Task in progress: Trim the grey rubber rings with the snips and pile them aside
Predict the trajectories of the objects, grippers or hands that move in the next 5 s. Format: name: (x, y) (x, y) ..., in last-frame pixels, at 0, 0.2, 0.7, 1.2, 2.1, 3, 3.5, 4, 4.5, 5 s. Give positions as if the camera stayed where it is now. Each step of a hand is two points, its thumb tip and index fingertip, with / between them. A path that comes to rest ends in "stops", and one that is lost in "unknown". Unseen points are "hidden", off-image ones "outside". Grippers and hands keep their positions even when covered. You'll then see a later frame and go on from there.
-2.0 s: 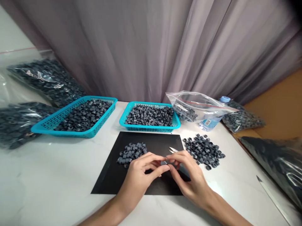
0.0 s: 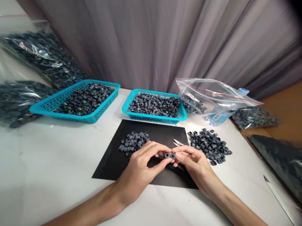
grey rubber ring: (173, 156) (173, 156) (172, 156) (172, 157) (171, 158) (172, 157) (169, 153) (169, 154) (170, 169) (200, 94)
left hand: (168, 158)/(172, 155) (168, 159)/(172, 156) (167, 159)/(173, 154) (169, 161)/(174, 156) (171, 163)/(174, 159) (170, 161)/(175, 157) (169, 151)/(171, 166) (168, 151)/(171, 163) (155, 158)/(158, 151) (157, 154)/(155, 153)
right hand: (178, 155)/(173, 153) (178, 155)/(172, 154) (177, 155)/(170, 150) (175, 155)/(169, 150) (174, 157)/(170, 156) (178, 149)/(170, 155) (175, 158)/(171, 150) (174, 157)/(170, 156) (172, 172)/(169, 173) (204, 99)/(196, 97)

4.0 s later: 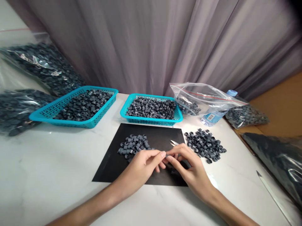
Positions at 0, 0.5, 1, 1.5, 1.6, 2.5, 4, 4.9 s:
grey rubber ring: (167, 155) (168, 170) (190, 98) (205, 88) (204, 91) hidden hidden hidden
grey rubber ring: hidden hidden hidden (159, 158) (160, 159) (160, 173) (167, 155) (170, 156)
left hand: (165, 152)/(168, 163) (154, 159)/(156, 153) (155, 155)/(153, 155) (161, 160)/(161, 160) (162, 161)/(163, 161) (156, 176)/(163, 172) (162, 159)/(164, 156) (169, 159)/(173, 152)
right hand: (171, 158)/(167, 157) (169, 172)/(167, 173) (195, 102)/(187, 101) (208, 91)/(203, 88) (208, 93)/(201, 90) (165, 182)/(169, 180) (170, 158)/(167, 156) (176, 160)/(172, 154)

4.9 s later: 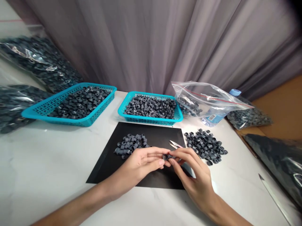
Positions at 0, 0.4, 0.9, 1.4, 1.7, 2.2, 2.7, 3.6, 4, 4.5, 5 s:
grey rubber ring: (169, 157) (170, 159) (167, 163) (167, 162) (167, 164) (165, 159) (167, 160) (165, 162) (166, 161) hidden hidden
grey rubber ring: (165, 157) (166, 159) hidden hidden hidden (156, 157) (158, 158) (160, 158) (161, 159) hidden hidden
left hand: (167, 161)/(172, 153) (166, 159)/(170, 153) (165, 155)/(168, 158) (167, 160)/(169, 160) (168, 161)/(169, 160) (159, 145)/(166, 154) (165, 158)/(167, 158) (171, 170)/(170, 161) (171, 167)/(169, 161) (136, 121)/(137, 124) (137, 130)/(137, 132)
right hand: (175, 162)/(171, 156) (172, 164)/(168, 154) (172, 167)/(168, 159) (169, 165)/(168, 163) (176, 161)/(168, 166) (170, 163)/(168, 161) (171, 165)/(168, 161) (172, 166)/(170, 165) (172, 166)/(171, 166) (160, 174)/(151, 163) (146, 164)/(142, 162)

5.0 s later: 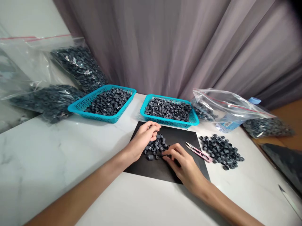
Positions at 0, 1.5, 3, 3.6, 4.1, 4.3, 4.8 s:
small bunch of grey rubber rings: hidden (168, 146) (169, 146) (169, 146) (170, 152) (169, 150) (169, 150)
left hand: (161, 127)/(160, 129) (178, 144)/(179, 146) (175, 139)/(179, 142) (173, 141)/(179, 141) (172, 145)/(178, 147) (170, 144)/(176, 145) (173, 143)/(175, 146)
right hand: (166, 157)/(162, 156) (180, 143)/(177, 142) (183, 141)/(181, 140) (184, 142)/(183, 139) (178, 151)/(173, 146) (181, 150)/(175, 146) (178, 150)/(179, 144)

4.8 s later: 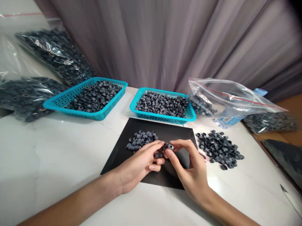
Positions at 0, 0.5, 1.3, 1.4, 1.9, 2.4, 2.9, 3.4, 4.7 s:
grey rubber ring: hidden hidden (165, 152) (171, 146) stops
left hand: (165, 144)/(167, 148) (165, 142)/(170, 149) (166, 142)/(166, 153) (166, 140)/(168, 153) (152, 120)/(143, 137) (150, 134)/(151, 145) (143, 156)/(144, 155) (145, 157)/(146, 158) (145, 145)/(147, 151)
right hand: (171, 152)/(172, 145) (165, 159)/(164, 159) (170, 151)/(168, 153) (174, 148)/(172, 151) (174, 146)/(176, 150) (164, 153)/(162, 150) (162, 166)/(159, 165) (153, 165)/(150, 165) (141, 159)/(138, 162)

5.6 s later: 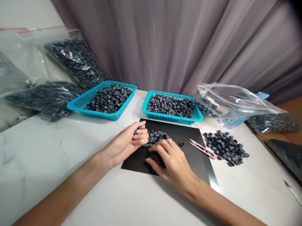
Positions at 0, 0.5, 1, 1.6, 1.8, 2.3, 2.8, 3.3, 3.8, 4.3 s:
handful of grey rubber rings: (139, 131) (142, 134) (142, 135) (152, 147) (154, 151) (154, 152) (153, 152) (155, 152) (150, 142) hidden
left hand: (146, 124)/(139, 128) (150, 126)/(147, 131) (151, 128)/(147, 134) (159, 140)/(160, 145) (158, 140)/(159, 147) (161, 143)/(162, 147) (160, 143)/(163, 147) (160, 142)/(162, 146) (156, 132)/(158, 140) (138, 141)/(126, 151)
right hand: (151, 156)/(151, 152) (152, 156)/(151, 154) (154, 156)/(153, 158) (158, 147)/(157, 150) (159, 146)/(155, 149) (158, 148)/(156, 148) (161, 151)/(156, 147) (161, 150)/(158, 140) (168, 157)/(166, 154) (162, 159)/(160, 159)

